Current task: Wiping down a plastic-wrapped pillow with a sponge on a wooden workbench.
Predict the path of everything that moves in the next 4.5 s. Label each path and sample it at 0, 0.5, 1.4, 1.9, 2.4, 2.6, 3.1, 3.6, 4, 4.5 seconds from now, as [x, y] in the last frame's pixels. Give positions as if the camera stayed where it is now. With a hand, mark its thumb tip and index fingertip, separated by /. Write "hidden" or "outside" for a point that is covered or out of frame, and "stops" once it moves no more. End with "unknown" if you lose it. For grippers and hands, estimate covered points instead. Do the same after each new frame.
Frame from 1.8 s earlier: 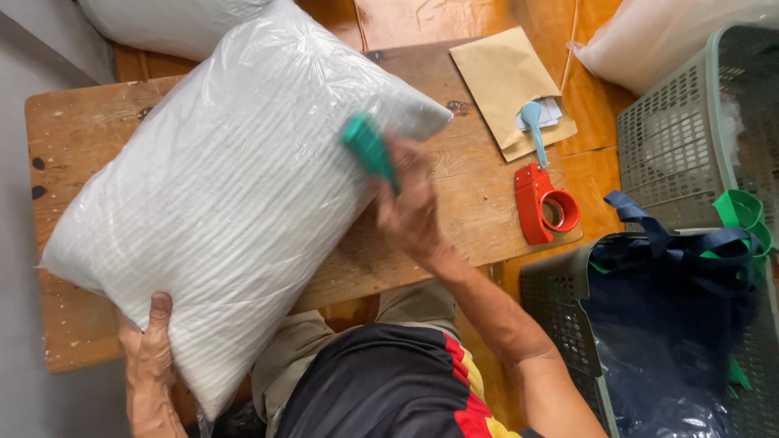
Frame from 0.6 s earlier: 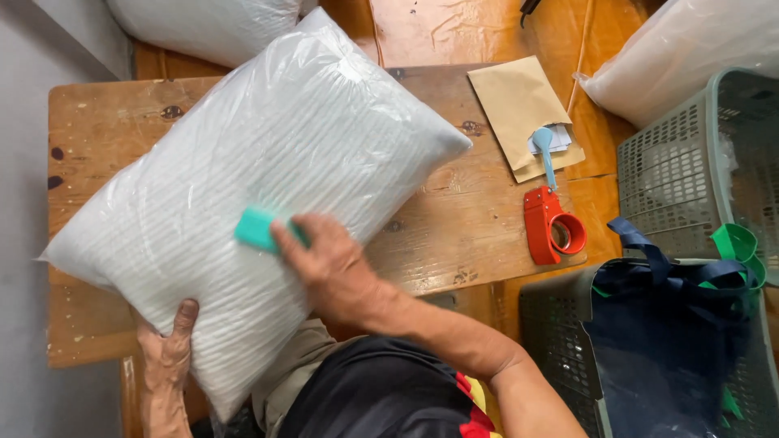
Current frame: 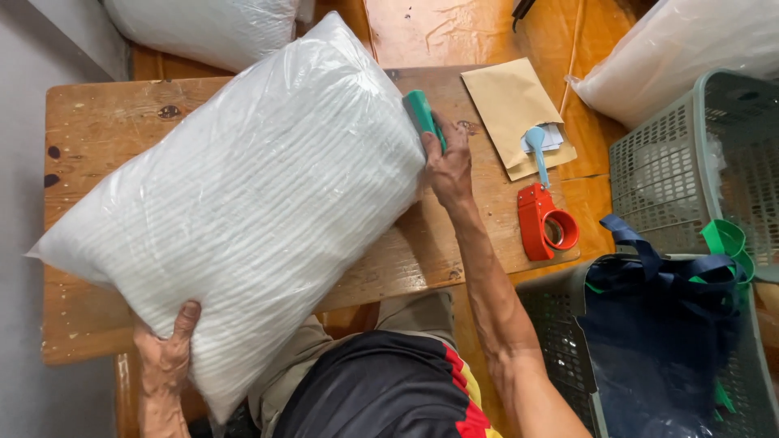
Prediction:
white plastic-wrapped pillow: [250, 207] [258, 196] [255, 200] [247, 207] [243, 217] [241, 212] [246, 218] [238, 227] [243, 218] [235, 220]
teal sponge brush: [424, 119] [401, 79] [276, 140] [354, 47] [303, 25] [296, 59] [304, 25] [275, 9] [129, 178] [319, 3]
left hand: [192, 303]/[150, 282] [285, 249]/[202, 187] [321, 271]/[197, 227] [326, 280]/[211, 232] [329, 285]/[224, 242] [330, 283]/[226, 241] [334, 285]/[234, 246] [332, 289]/[236, 252] [331, 290]/[240, 256] [334, 289]/[243, 256]
right hand: [430, 129]/[435, 107] [413, 90]/[411, 77] [299, 167]/[294, 137] [357, 65]/[363, 46] [323, 55]/[321, 41] [316, 80]/[311, 73] [316, 46]/[317, 41] [308, 35]/[298, 27] [139, 167]/[174, 178] [337, 18]/[332, 15]

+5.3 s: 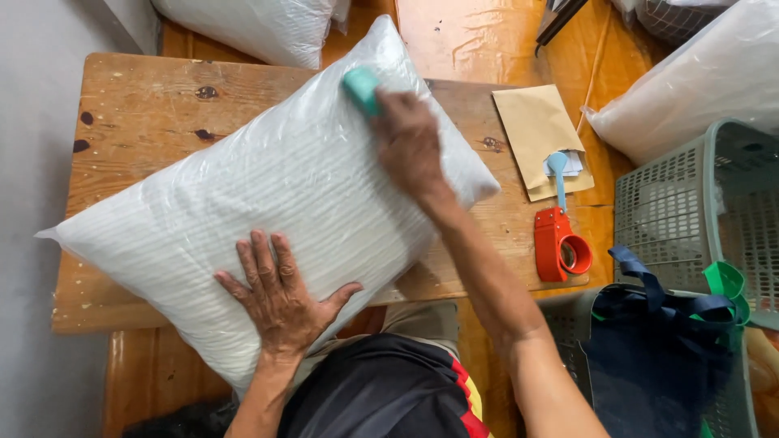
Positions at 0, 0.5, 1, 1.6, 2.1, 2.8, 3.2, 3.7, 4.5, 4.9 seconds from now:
white plastic-wrapped pillow: [286, 207] [294, 202] [297, 199] [332, 171] [345, 176] [339, 175] [342, 173] [340, 173] [345, 173] [353, 174]
teal sponge brush: [363, 90] [460, 97] [350, 221] [428, 100] [300, 284] [379, 189] [308, 309] [337, 283] [436, 221] [375, 304]
left hand: [364, 283]/[276, 236] [362, 283]/[267, 232] [256, 301]/[141, 285] [281, 266]/[236, 239] [245, 287]/[279, 250] [284, 294]/[288, 268] [253, 314]/[308, 274] [282, 305]/[305, 277] [302, 296]/[313, 269] [302, 295]/[316, 267]
right hand: [377, 122]/[372, 96] [457, 120]/[466, 96] [360, 244]/[356, 220] [436, 122]/[443, 91] [328, 287]/[319, 256] [397, 213]/[404, 181] [337, 302]/[322, 282] [360, 292]/[361, 263] [436, 235]/[445, 215] [394, 304]/[384, 287]

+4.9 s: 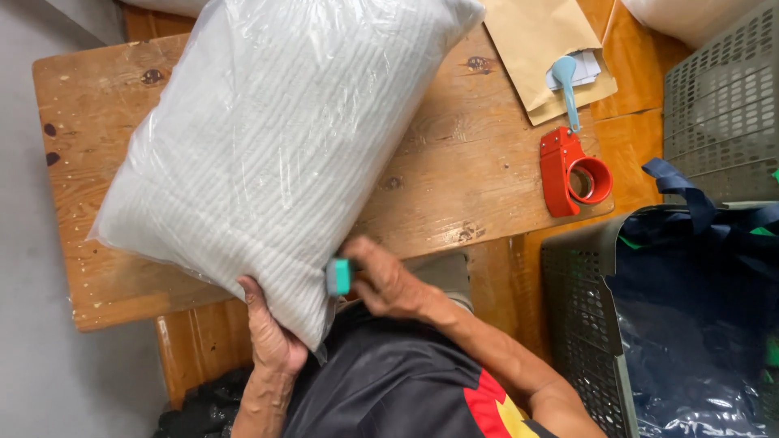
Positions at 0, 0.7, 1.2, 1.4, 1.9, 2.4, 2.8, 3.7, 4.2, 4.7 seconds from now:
white plastic-wrapped pillow: [286, 140] [283, 149] [279, 162] [272, 166] [284, 169] [256, 182] [286, 164] [286, 165] [292, 163] [281, 169]
teal sponge brush: [341, 276] [312, 315] [236, 259] [232, 302] [213, 245] [193, 67] [151, 265] [165, 175] [171, 136] [168, 56]
left hand: [241, 283]/[275, 246] [230, 300]/[264, 266] [206, 273]/[197, 257] [218, 274]/[206, 263] [261, 282]/[232, 266] [209, 288]/[180, 264] [267, 271]/[228, 262] [267, 275]/[223, 261] [275, 274]/[231, 257] [257, 278]/[221, 260]
right hand: [365, 272]/[347, 257] [338, 313]/[312, 284] [275, 264]/[242, 245] [268, 299]/[223, 282] [252, 256]/[212, 238] [202, 99]/[201, 78] [186, 264]/[152, 251] [187, 170]/[198, 167] [197, 174]/[200, 158] [205, 80]/[194, 67]

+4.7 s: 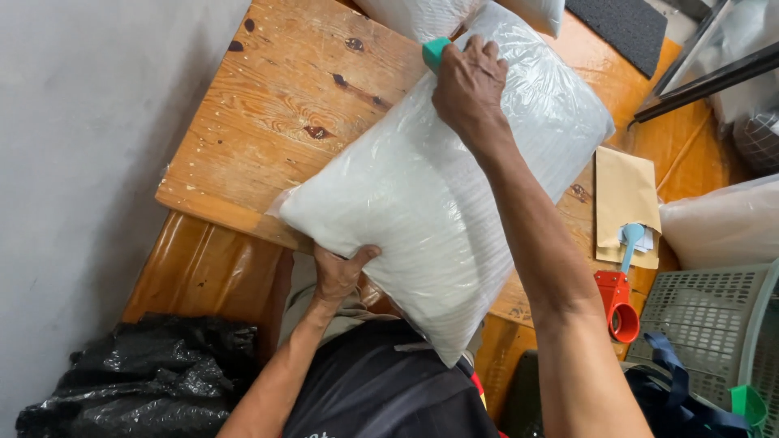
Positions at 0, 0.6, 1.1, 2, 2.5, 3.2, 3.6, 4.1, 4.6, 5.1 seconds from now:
white plastic-wrapped pillow: [460, 180] [461, 181] [455, 179] [464, 175] [479, 140] [470, 141] [468, 146] [471, 149] [463, 147] [473, 146]
teal sponge brush: [436, 54] [411, 74] [514, 56] [539, 195] [546, 115] [464, 287] [462, 268] [557, 205] [525, 267] [466, 296]
left hand: [378, 249]/[349, 215] [379, 249]/[351, 216] [379, 250]/[351, 210] [382, 238]/[359, 217] [401, 192]/[371, 176] [381, 211]/[386, 203] [408, 243]/[429, 242] [435, 255]/[449, 259] [427, 255]/[440, 264] [443, 248]/[450, 261]
right hand: [446, 86]/[443, 72] [410, 77]/[420, 80] [525, 73]/[525, 62] [534, 216]/[559, 193] [533, 142]/[556, 113] [484, 295]/[470, 275] [470, 282]/[469, 255] [539, 227]/[563, 200] [525, 284]/[535, 252] [466, 303]/[476, 279]

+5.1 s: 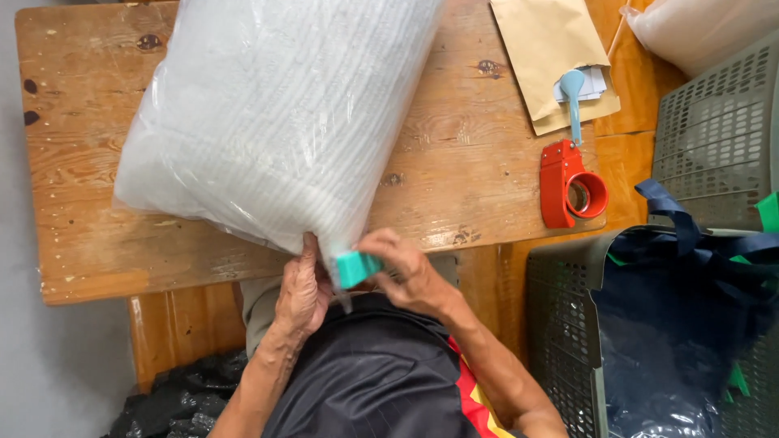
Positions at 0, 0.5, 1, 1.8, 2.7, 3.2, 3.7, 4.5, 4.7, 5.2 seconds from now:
white plastic-wrapped pillow: [282, 103] [286, 106] [290, 93] [300, 102] [287, 92] [290, 93] [294, 106] [305, 95] [307, 109] [307, 109]
teal sponge brush: [357, 268] [329, 189] [257, 251] [394, 224] [346, 277] [359, 270] [360, 203] [302, 245] [343, 282] [342, 286]
left hand: [309, 230]/[337, 234] [211, 235]/[242, 218] [149, 191]/[183, 200] [180, 208]/[168, 208] [312, 226]/[337, 225] [317, 222]/[343, 230] [278, 237]/[339, 217] [255, 260]/[327, 240] [257, 252]/[337, 234] [261, 248]/[346, 235]
right hand: [365, 273]/[357, 246] [347, 210]/[332, 168] [284, 258]/[270, 255] [396, 242]/[408, 208] [363, 281]/[356, 248] [373, 272]/[368, 247] [375, 224]/[374, 191] [324, 261]/[315, 244] [379, 298]/[352, 278] [365, 298]/[342, 277]

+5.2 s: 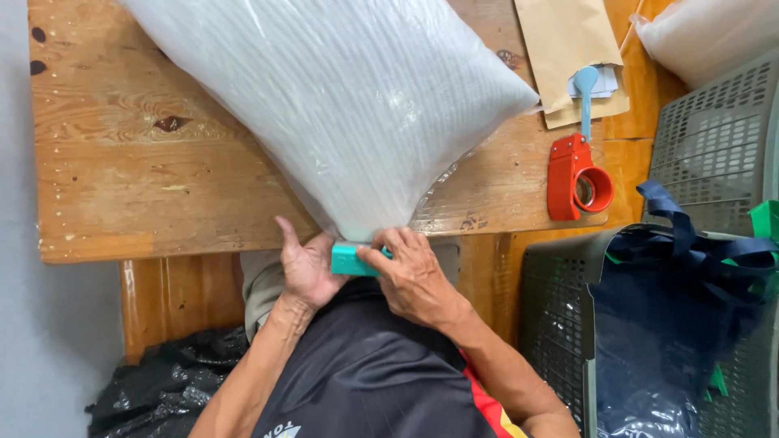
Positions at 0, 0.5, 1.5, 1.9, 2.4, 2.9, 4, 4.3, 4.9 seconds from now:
white plastic-wrapped pillow: [335, 79] [320, 85] [323, 50] [318, 52] [319, 61] [319, 49] [252, 98] [244, 103] [234, 92]
teal sponge brush: [357, 259] [351, 177] [389, 238] [534, 107] [368, 278] [369, 270] [307, 235] outside [484, 165]
left hand: [277, 216]/[362, 211] [277, 216]/[372, 212] [367, 236]/[360, 245] [365, 239]/[364, 249] [348, 224]/[357, 246] [352, 229]/[363, 238] [240, 215]/[129, 196] [232, 221]/[125, 192] [103, 178]/[53, 144]
right hand: [379, 273]/[358, 250] [383, 187]/[351, 163] [400, 247]/[411, 220] [516, 111]/[540, 108] [382, 277]/[366, 258] [379, 283]/[375, 255] [320, 242]/[316, 206] outside [488, 174]/[479, 149]

